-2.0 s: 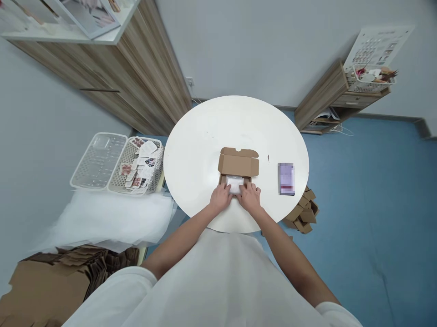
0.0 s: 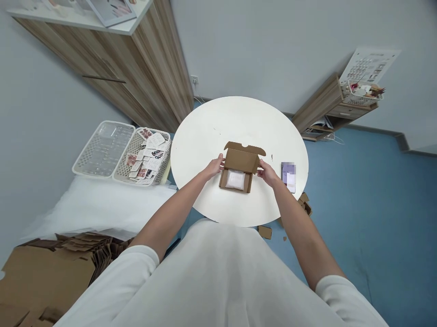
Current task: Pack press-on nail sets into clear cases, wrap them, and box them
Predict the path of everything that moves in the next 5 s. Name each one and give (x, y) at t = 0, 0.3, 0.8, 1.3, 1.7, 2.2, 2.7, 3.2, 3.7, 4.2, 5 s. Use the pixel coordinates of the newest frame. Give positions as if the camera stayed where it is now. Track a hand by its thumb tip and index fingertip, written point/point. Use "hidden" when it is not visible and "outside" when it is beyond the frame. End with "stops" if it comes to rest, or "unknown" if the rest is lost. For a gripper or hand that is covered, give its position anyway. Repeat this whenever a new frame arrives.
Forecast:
brown cardboard mailer box: (238, 173) (238, 173) (237, 181) (234, 184) stops
left hand: (221, 154)/(227, 161) (214, 154)/(225, 162) (223, 177)/(222, 181) (222, 193)/(216, 181) (219, 199)/(222, 182) (220, 200)/(223, 182) (225, 185)/(226, 181) (223, 180)/(225, 171) stops
right hand: (261, 160)/(253, 163) (266, 162)/(254, 163) (254, 184)/(251, 182) (247, 195)/(253, 188) (243, 204)/(248, 191) (245, 204)/(251, 189) (255, 184)/(252, 180) (255, 178)/(254, 187) (255, 179)/(250, 181) (255, 179)/(252, 181) (250, 191)/(251, 183)

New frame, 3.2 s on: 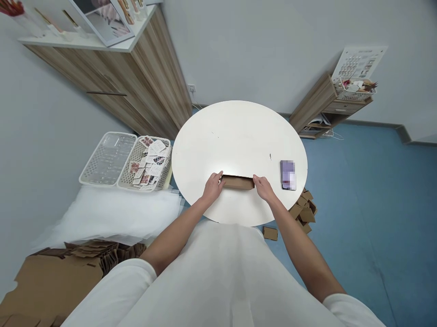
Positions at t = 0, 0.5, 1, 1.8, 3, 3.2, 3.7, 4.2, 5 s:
brown cardboard mailer box: (238, 183) (238, 183) (238, 184) (236, 185) (230, 200) (244, 202) (331, 221) (353, 205) hidden
right hand: (254, 177)/(253, 186) (254, 178)/(250, 180) (254, 178)/(251, 180) (250, 190)/(251, 182) (242, 207)/(247, 202) (256, 209)/(260, 206) (339, 232)/(339, 230) (341, 232)/(349, 231) (267, 198)/(267, 192)

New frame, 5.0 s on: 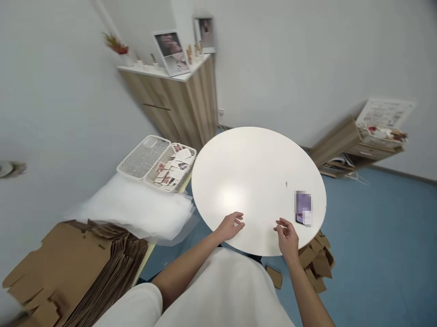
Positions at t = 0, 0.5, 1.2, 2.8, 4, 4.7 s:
card of dark red press-on nails: hidden hidden hidden (171, 174) (229, 213) (263, 209)
left hand: (245, 225)/(244, 217) (201, 220)/(200, 214) (158, 225)/(159, 216) (170, 178)/(167, 172) (224, 219)/(224, 207) (264, 213)/(266, 215)
right hand: (279, 226)/(280, 220) (226, 208)/(226, 208) (181, 203)/(184, 201) (177, 176)/(177, 171) (231, 228)/(239, 215) (264, 223)/(268, 210)

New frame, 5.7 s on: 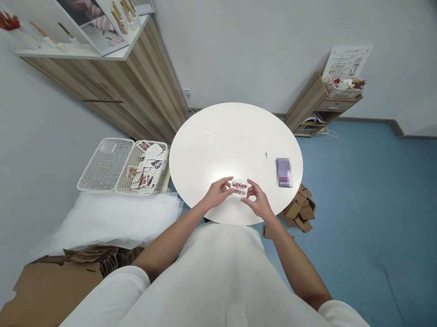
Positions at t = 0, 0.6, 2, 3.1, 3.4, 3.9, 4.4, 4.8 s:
card of dark red press-on nails: (239, 188) (218, 191) (184, 179) (183, 173) stops
left hand: (234, 190)/(233, 178) (217, 199)/(209, 184) (180, 195)/(182, 185) (180, 190)/(180, 178) (180, 191)/(180, 179) (172, 206)/(170, 195) (126, 228)/(126, 214) (103, 216)/(103, 203)
right hand: (243, 199)/(247, 180) (225, 197)/(223, 178) (185, 195)/(187, 184) (183, 189)/(186, 177) (185, 188)/(188, 177) (185, 193)/(183, 183) (149, 210)/(141, 205) (129, 187)/(128, 185)

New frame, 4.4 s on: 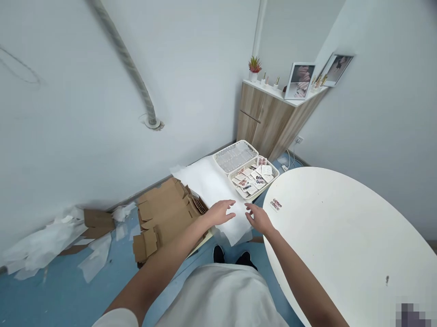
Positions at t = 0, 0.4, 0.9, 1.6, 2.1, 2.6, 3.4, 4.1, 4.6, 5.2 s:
clear hinged plastic case: (246, 146) (246, 146) (246, 146) (240, 147) (236, 155) (253, 199) (333, 278) (350, 284) (352, 289) (357, 293)
left hand: (236, 214)/(237, 202) (231, 193)/(232, 183) (241, 154)/(238, 153) (235, 148)/(235, 148) (232, 157)/(231, 156) (246, 202)/(245, 194) (318, 277)/(312, 261) (338, 270)/(331, 263) (330, 294)/(342, 269) (346, 283)/(343, 277)
right hand: (248, 213)/(245, 204) (249, 185)/(246, 182) (246, 157)/(245, 152) (242, 153)/(243, 150) (241, 161)/(242, 157) (259, 207)/(265, 203) (343, 291)/(344, 285) (358, 297)/(358, 303) (359, 304)/(358, 312) (366, 294)/(357, 285)

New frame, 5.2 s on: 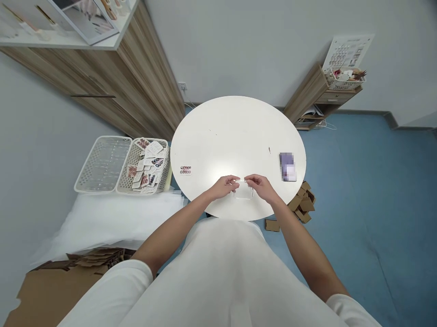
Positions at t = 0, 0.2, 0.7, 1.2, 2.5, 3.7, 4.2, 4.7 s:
left hand: (239, 187)/(240, 182) (238, 187)/(236, 185) (236, 201)/(237, 174) (235, 199)/(233, 177) (239, 205)/(237, 181) (232, 193)/(232, 190) (234, 192)/(234, 189) (236, 198)/(235, 189)
right hand: (248, 182)/(246, 180) (248, 183)/(248, 177) (250, 181)/(248, 177) (243, 198)/(244, 178) (249, 192)/(249, 183) (246, 198)/(247, 189) (243, 197)/(244, 192) (246, 196)/(246, 189)

